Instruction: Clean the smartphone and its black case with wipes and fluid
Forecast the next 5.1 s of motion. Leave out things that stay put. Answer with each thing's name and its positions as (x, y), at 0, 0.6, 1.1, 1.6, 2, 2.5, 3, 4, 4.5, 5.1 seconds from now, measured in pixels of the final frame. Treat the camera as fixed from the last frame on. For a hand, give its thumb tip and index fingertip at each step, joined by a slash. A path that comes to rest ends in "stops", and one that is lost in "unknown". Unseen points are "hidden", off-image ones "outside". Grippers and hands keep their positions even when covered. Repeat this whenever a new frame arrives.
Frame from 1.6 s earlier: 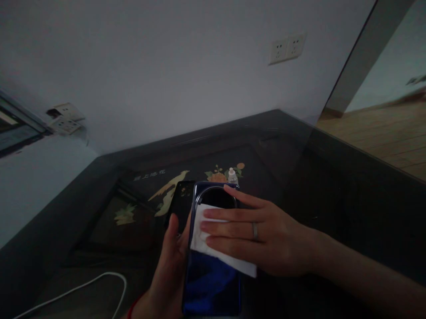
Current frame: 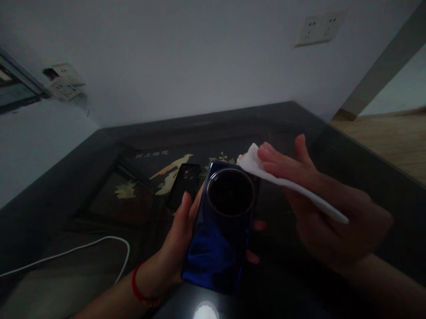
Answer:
blue smartphone: (222, 227) (214, 223) (212, 224) (217, 223) (219, 231) (212, 212) (207, 211) (197, 216) (215, 209) (223, 217)
white folded wipe: (283, 180) (262, 185) (242, 229) (252, 181) (232, 197) (251, 192) (273, 157) (257, 193) (262, 194) (262, 194)
left hand: (194, 191)/(227, 177) (185, 189)/(218, 173) (193, 186)/(221, 176) (197, 190)/(230, 182) (200, 192)/(224, 181) (189, 182)/(214, 172) (178, 183)/(221, 177) (201, 196)/(195, 177) (204, 188)/(197, 168) (173, 188)/(175, 184)
right hand: (281, 197)/(255, 174) (268, 199)/(239, 184) (253, 231)/(225, 220) (260, 189)/(236, 172) (243, 209)/(216, 194) (252, 214)/(236, 200) (276, 152)/(267, 149) (266, 208)/(248, 196) (222, 219)/(213, 211) (227, 216)/(224, 217)

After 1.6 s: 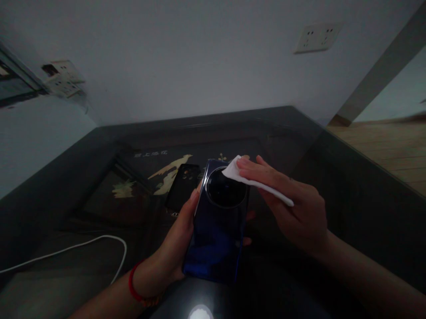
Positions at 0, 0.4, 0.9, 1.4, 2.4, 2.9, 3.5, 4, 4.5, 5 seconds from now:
blue smartphone: (218, 222) (220, 230) (212, 212) (208, 210) (197, 216) (215, 209) (223, 217) (231, 195) (220, 199) (220, 201)
black phone case: (183, 187) (183, 187) (183, 187) (183, 187) (183, 187) (183, 187) (185, 187) (194, 190) (203, 196) (202, 198)
white folded wipe: (253, 181) (234, 196) (254, 191) (276, 157) (258, 198) (268, 198) stops
left hand: (199, 189)/(231, 182) (202, 191)/(225, 181) (191, 181)/(215, 172) (180, 181)/(222, 177) (202, 195)/(196, 177) (205, 188)/(198, 168) (173, 187)/(174, 184) (192, 195)/(188, 181) (214, 212)/(205, 190) (212, 210)/(203, 189)
right hand: (262, 189)/(239, 171) (244, 207)/(219, 193) (254, 213)/(238, 199) (276, 153)/(268, 150) (265, 209)/(247, 197) (222, 219)/(214, 211) (228, 216)/(224, 217) (241, 208)/(231, 198) (233, 212)/(225, 203) (232, 212)/(225, 205)

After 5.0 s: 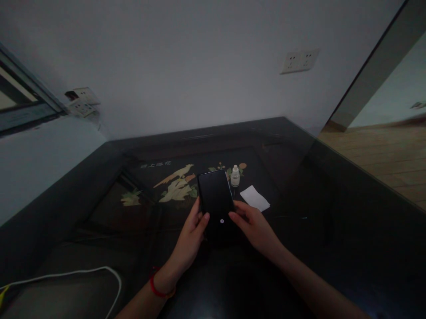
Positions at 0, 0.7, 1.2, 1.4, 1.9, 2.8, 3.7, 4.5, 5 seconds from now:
blue smartphone: (218, 204) (216, 208) (209, 203) (211, 203) (211, 203) (231, 222) (217, 205) (216, 198) (217, 198)
black phone case: (202, 202) (215, 210) (208, 205) (209, 205) (210, 205) (231, 224) (217, 207) (216, 200) (217, 200)
left hand: (210, 212)/(203, 194) (215, 216)/(204, 195) (210, 211)/(208, 199) (210, 211)/(208, 198) (211, 211)/(210, 199) (226, 233)/(229, 211) (218, 207)/(216, 196) (213, 201)/(207, 195) (213, 198)/(203, 187)
right hand: (228, 213)/(222, 208) (228, 220)/(233, 219) (222, 227)/(226, 227) (222, 227)/(227, 229) (220, 226)/(231, 230) (245, 196)/(240, 199) (225, 210)/(226, 195) unknown

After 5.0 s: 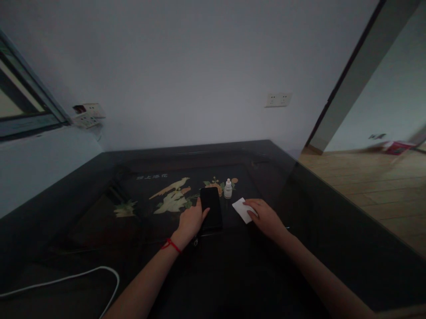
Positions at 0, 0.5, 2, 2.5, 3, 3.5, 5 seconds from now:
white folded wipe: (244, 210) (230, 210) stops
left hand: (207, 208)/(199, 198) (208, 209)/(199, 199) (209, 209)/(200, 199) (175, 200)/(183, 203) (180, 202)/(183, 210) (184, 205)/(186, 214) (200, 218)/(191, 196)
right hand: (248, 211)/(240, 205) (231, 218)/(227, 211) (230, 195)/(232, 193) (254, 192)/(257, 196) (248, 198)/(259, 206) (247, 200)/(253, 203) (222, 215)/(219, 204)

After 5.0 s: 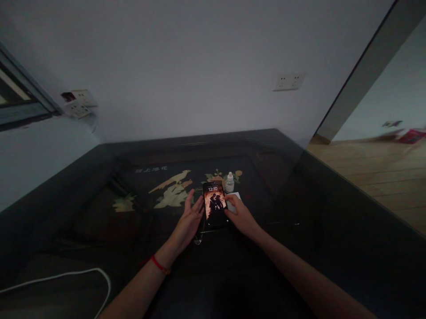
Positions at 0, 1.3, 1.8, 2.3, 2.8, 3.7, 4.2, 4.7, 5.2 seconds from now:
blue smartphone: (215, 204) (214, 204) (214, 205) (214, 205) (215, 205) (212, 213) (209, 210) stops
black phone case: (215, 206) (214, 206) (214, 207) (214, 207) (215, 207) (212, 213) (209, 210) stops
left hand: (202, 215)/(193, 190) (203, 212)/(192, 190) (203, 212)/(199, 194) (208, 214)/(202, 201) (215, 212)/(202, 206) (192, 197)/(193, 197) (190, 198)/(190, 200) (184, 202)/(185, 202) (186, 198)/(188, 201)
right hand: (226, 211)/(223, 200) (230, 206)/(224, 199) (238, 196)/(238, 193) (239, 193)/(240, 191) (237, 198)/(237, 195) (237, 202)/(228, 196) (237, 227)/(229, 203) stops

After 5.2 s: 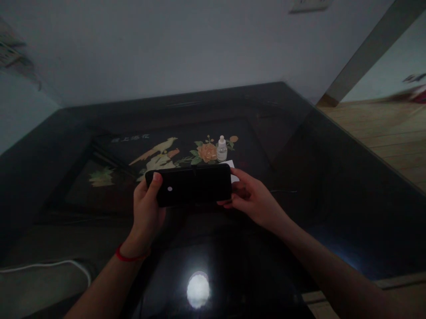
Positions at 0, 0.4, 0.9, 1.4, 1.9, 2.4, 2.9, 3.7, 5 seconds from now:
blue smartphone: (190, 185) (191, 186) (194, 193) (194, 194) (195, 195) (195, 198) (191, 203) (206, 187) (229, 210)
black phone case: (190, 185) (191, 186) (194, 193) (194, 194) (195, 195) (195, 198) (191, 203) (206, 187) (208, 189)
left hand: (159, 171)/(165, 174) (163, 170)/(168, 174) (165, 176)/(167, 182) (164, 179)/(165, 182) (167, 177)/(164, 188) (168, 177)/(166, 186) (164, 180)/(163, 186) (172, 184)/(180, 170) (204, 207)/(202, 181)
right hand: (229, 200)/(220, 173) (227, 203)/(219, 174) (236, 192)/(219, 181) (236, 191)/(221, 182) (235, 196)/(220, 189) (233, 204)/(217, 193) (230, 208)/(214, 196) (241, 176)/(238, 155) (229, 194)/(238, 167)

